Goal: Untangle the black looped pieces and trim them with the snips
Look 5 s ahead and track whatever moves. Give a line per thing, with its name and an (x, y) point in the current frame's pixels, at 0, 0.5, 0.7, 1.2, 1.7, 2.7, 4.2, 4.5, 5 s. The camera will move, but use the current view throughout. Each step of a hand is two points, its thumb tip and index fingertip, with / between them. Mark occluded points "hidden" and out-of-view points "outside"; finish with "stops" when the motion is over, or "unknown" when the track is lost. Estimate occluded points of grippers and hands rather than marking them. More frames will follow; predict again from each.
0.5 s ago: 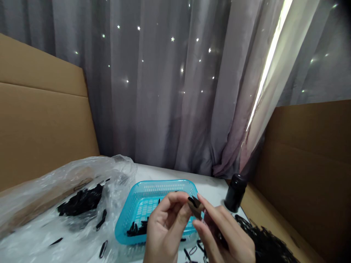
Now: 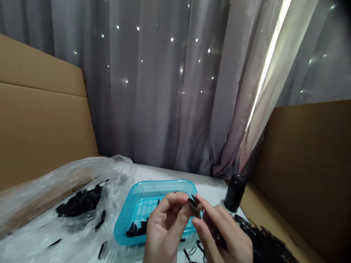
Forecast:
left hand: (189, 203)/(186, 203) (193, 207)/(188, 206) (192, 208)/(187, 205) (193, 206)/(188, 204) (192, 207)/(188, 204) (192, 205)/(189, 202) (196, 210)/(191, 207) (196, 209)/(191, 208) (196, 210)/(192, 210)

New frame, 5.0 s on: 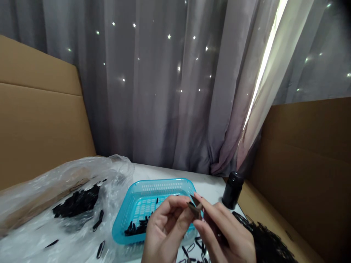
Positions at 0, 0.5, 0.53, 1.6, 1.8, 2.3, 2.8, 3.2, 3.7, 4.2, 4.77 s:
metal thread snips with pink and black handle: (207, 218) (208, 220) (208, 220) (211, 221) (211, 221) (212, 219) (217, 200) (220, 211) (228, 218) (235, 226) (212, 215)
black looped piece: (192, 205) (193, 204) (193, 204) (194, 208) (194, 207) (195, 208) (190, 201) (194, 203) (201, 220) (209, 236) (190, 200)
left hand: (193, 208)/(190, 208) (191, 209)/(189, 208) (192, 209)/(189, 208) (199, 213)/(192, 213) (200, 212)/(190, 210) (193, 209)/(189, 211) (191, 199)/(188, 199) (194, 204)/(191, 202) (205, 211)/(196, 247) (211, 231)/(211, 240) (192, 202)/(191, 205)
right hand: (197, 222)/(195, 197) (197, 221)/(196, 201) (196, 221)/(196, 202) (194, 222)/(197, 205) (194, 220)/(196, 205) (196, 216)/(200, 200) (212, 200)/(200, 193) (195, 210)/(194, 212) (206, 216)/(207, 225) (217, 223)/(209, 231) (202, 222)/(199, 198)

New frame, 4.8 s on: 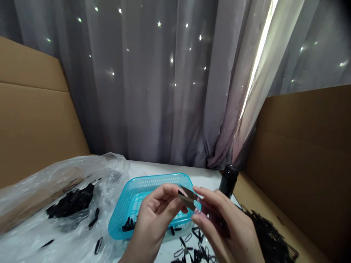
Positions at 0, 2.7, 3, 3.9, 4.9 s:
metal thread snips with pink and black handle: (204, 207) hidden (204, 221) (204, 212) hidden
black looped piece: (183, 194) (179, 206) (180, 208) (180, 201) (180, 206)
left hand: (184, 197)/(184, 199) (181, 207)/(179, 212) (181, 210)/(179, 216) (178, 199)/(178, 203) (180, 209)/(178, 210)

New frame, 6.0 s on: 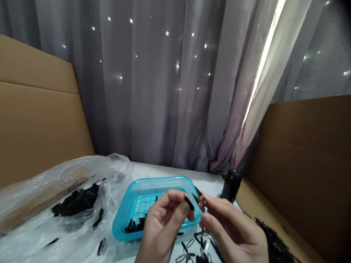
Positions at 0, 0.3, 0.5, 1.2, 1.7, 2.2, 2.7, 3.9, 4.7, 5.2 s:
metal thread snips with pink and black handle: (212, 211) (220, 205) (219, 209) (221, 222) (224, 225) (225, 226) stops
black looped piece: (189, 202) (187, 198) (189, 200) (193, 216) (193, 216) (193, 217) (194, 218) (192, 215) stops
left hand: (189, 199)/(189, 205) (188, 195)/(188, 200) (190, 197)/(190, 203) (193, 212)/(193, 219) (192, 213)/(191, 220) (193, 213)/(188, 224) (196, 215)/(191, 223) (193, 211)/(187, 217) (196, 213)/(190, 222) (196, 211)/(190, 221)
right hand: (203, 215)/(202, 198) (211, 211)/(210, 197) (212, 213)/(209, 201) (217, 226)/(211, 211) (218, 227)/(210, 212) (220, 231)/(211, 215) (219, 230)/(210, 214) (219, 228)/(213, 213) (221, 229)/(212, 215) (223, 229)/(213, 217)

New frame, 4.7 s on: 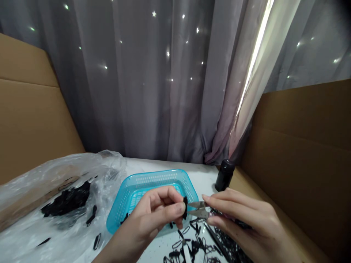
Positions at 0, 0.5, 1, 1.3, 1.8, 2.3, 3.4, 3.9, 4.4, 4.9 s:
right hand: (211, 218)/(202, 205) (212, 218)/(203, 207) (211, 219)/(203, 205) (214, 219)/(204, 207) (213, 218)/(205, 202) (214, 218)/(205, 206) (216, 219)/(207, 204) (218, 224)/(208, 208) (216, 222)/(206, 207) (216, 227)/(207, 210)

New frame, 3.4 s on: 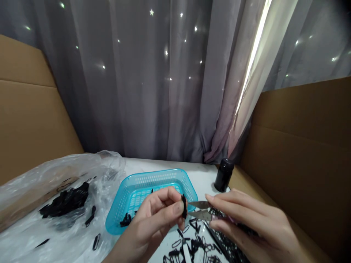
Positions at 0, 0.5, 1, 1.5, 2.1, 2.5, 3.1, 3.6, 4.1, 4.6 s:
metal thread snips with pink and black handle: (218, 215) (218, 217) (216, 217) (219, 218) (219, 219) (220, 219) (221, 217) (220, 219) (222, 220) (231, 209)
black looped piece: (184, 207) (186, 212) (184, 210) (185, 213) (188, 214) (188, 216) (188, 216) (188, 219) (189, 220) (185, 213)
left hand: (184, 202)/(180, 211) (184, 210)/(182, 215) (181, 206)/(179, 214) (184, 209)/(181, 215) (186, 209)/(185, 213) (187, 213)/(186, 216) (185, 213)/(184, 218) (186, 215)/(184, 220) (186, 217)/(184, 221) (186, 209)/(184, 218)
right hand: (214, 219)/(205, 204) (216, 223)/(207, 207) (215, 222)/(205, 207) (214, 226)/(205, 210) (214, 223)/(205, 211) (215, 222)/(205, 212) (219, 224)/(209, 208) (215, 227)/(205, 212) (216, 226)/(206, 213) (221, 216)/(215, 199)

